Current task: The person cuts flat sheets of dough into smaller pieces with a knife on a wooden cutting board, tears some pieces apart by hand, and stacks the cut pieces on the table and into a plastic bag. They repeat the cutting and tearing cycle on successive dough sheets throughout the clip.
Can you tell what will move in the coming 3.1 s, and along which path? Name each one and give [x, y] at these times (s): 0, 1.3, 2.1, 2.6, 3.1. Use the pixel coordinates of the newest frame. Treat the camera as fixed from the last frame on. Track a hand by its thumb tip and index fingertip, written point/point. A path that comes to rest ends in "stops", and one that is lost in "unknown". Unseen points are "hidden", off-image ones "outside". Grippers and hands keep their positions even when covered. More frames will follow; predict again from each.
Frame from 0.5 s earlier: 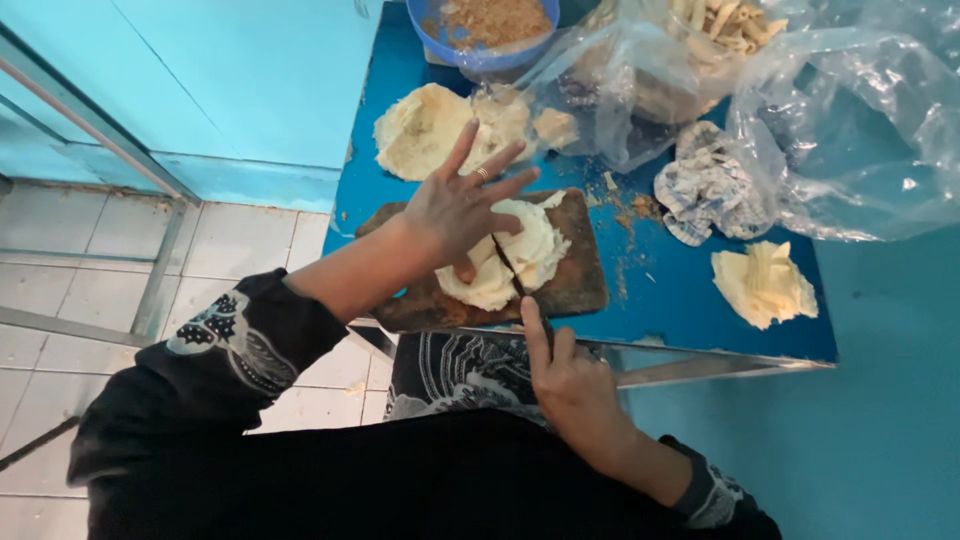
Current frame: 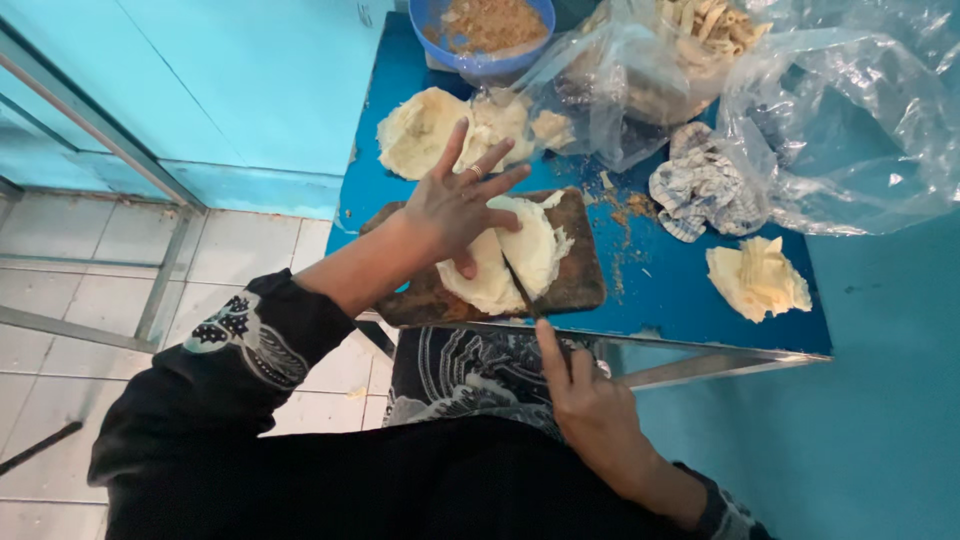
dark-bladed knife: [526, 299] [561, 316] [555, 338] [572, 316] [563, 282]
half sheet of pale dough: [482, 278] [482, 278] [476, 259] [477, 253] [487, 274]
left hand: [462, 280]/[513, 230] [470, 267]/[507, 207] [500, 323]/[496, 283] [485, 299]/[485, 279] [468, 290]/[480, 248]
right hand: [570, 373]/[544, 318] [600, 389]/[583, 340] [604, 408]/[569, 358] [630, 397]/[609, 345] [604, 358]/[603, 309]

